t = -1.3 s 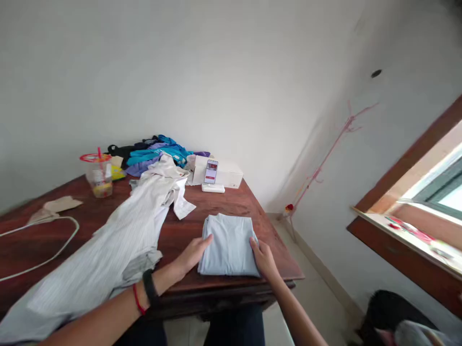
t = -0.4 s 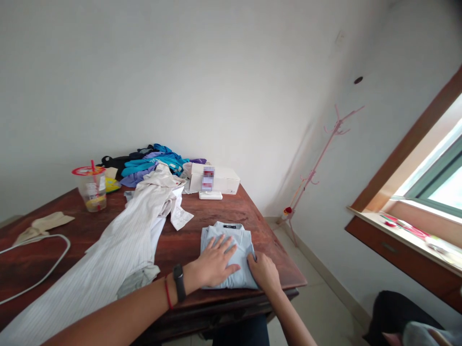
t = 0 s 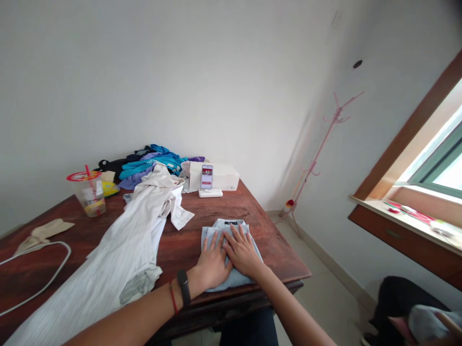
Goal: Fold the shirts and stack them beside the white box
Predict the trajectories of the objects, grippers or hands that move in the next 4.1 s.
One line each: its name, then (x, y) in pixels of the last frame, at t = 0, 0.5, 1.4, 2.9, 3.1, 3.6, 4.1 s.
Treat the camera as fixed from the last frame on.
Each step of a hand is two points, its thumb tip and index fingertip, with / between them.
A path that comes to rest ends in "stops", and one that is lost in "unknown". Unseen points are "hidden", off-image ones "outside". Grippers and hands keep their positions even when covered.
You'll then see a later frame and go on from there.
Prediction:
light blue folded shirt: (230, 255) (228, 254) (227, 253) (233, 255) (232, 252) (238, 218) (241, 206)
left hand: (234, 260)/(230, 240) (226, 259)/(223, 240) (215, 239)/(210, 226) (221, 242)/(211, 226) (215, 243)/(212, 225) (208, 233)/(208, 222) (205, 243)/(209, 234)
right hand: (226, 246)/(224, 232) (225, 248)/(224, 233) (226, 241)/(231, 230) (220, 270)/(222, 246) (220, 293)/(220, 261) (236, 231)/(234, 223) (240, 213)/(238, 208)

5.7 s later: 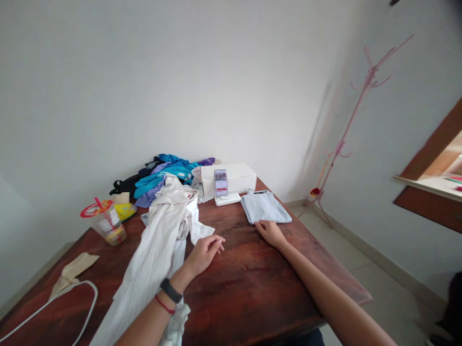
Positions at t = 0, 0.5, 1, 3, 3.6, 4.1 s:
white pinstriped button-up shirt: (152, 252) (152, 252) (152, 252) (144, 267) (233, 301) (244, 278)
left hand: (222, 240)/(226, 243) (221, 242)/(224, 246) (222, 243)/(224, 250) (168, 213)/(165, 218) (256, 284)/(262, 276) (215, 246)/(215, 230)
right hand: (256, 222)/(261, 233) (260, 239)/(264, 250) (263, 239)/(266, 251) (271, 236)/(273, 250) (258, 255)/(248, 266) (257, 257)/(249, 256)

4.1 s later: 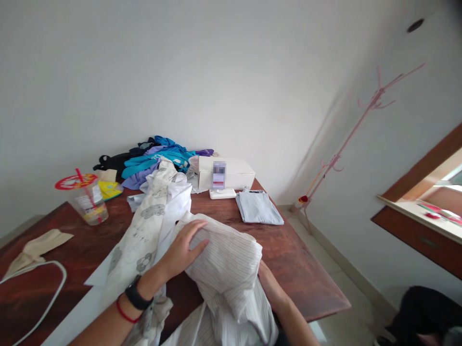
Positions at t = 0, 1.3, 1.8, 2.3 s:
white pinstriped button-up shirt: (230, 274) (280, 328) (279, 307) (287, 299)
left hand: (207, 240)/(209, 223) outside (232, 279)/(224, 233) (231, 228)/(230, 228)
right hand: (249, 256)/(239, 254) (314, 223)/(304, 222) (298, 228)/(292, 219) (323, 222)/(311, 220)

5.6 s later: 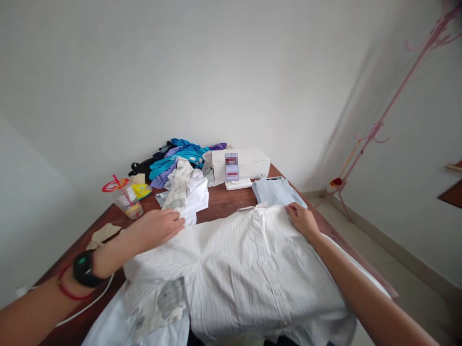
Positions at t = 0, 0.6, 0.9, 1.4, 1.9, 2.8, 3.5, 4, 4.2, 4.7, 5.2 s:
white pinstriped button-up shirt: (260, 269) (262, 269) (259, 269) (257, 269) (250, 272) (249, 273) (251, 273) (250, 271) (252, 274) (251, 270) (251, 267)
left hand: (186, 227)/(182, 232) (235, 237)/(231, 241) (235, 227)/(236, 220) (232, 217)/(234, 215) (234, 225)/(238, 223) (238, 236)/(237, 232) (236, 224)/(241, 226) (236, 223)/(233, 199) (237, 223)/(241, 209) (238, 219)/(235, 218) (231, 210)/(224, 215)
right hand: (287, 208)/(287, 211) (287, 209)/(286, 212) (287, 208)/(286, 212) (284, 208)/(284, 211) (252, 204)/(250, 202) (257, 219)/(253, 219) (253, 215)/(249, 203) (263, 208)/(257, 197) (261, 210)/(253, 201) (260, 202)/(261, 206) (260, 201)/(262, 199)

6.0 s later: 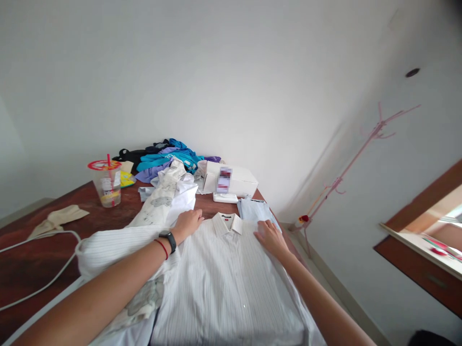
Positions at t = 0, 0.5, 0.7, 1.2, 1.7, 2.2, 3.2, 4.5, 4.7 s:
white pinstriped button-up shirt: (227, 279) (231, 291) (232, 295) (238, 299) (237, 300) (235, 297) (237, 299) (227, 299) (227, 301)
left hand: (202, 217)/(199, 220) (206, 221)/(203, 216) (205, 219)/(200, 214) (250, 281)/(251, 258) (247, 278)/(248, 259) (245, 273)/(246, 262) (234, 234)/(244, 234) (200, 214)/(217, 210) (200, 214)/(217, 209)
right hand: (257, 232)/(259, 226) (310, 280)/(306, 281) (314, 268)/(310, 272) (318, 235)/(315, 232) (309, 280)/(305, 276) (329, 283)/(326, 278) (319, 235)/(322, 224) (262, 271)/(258, 265) (262, 271)/(258, 264)

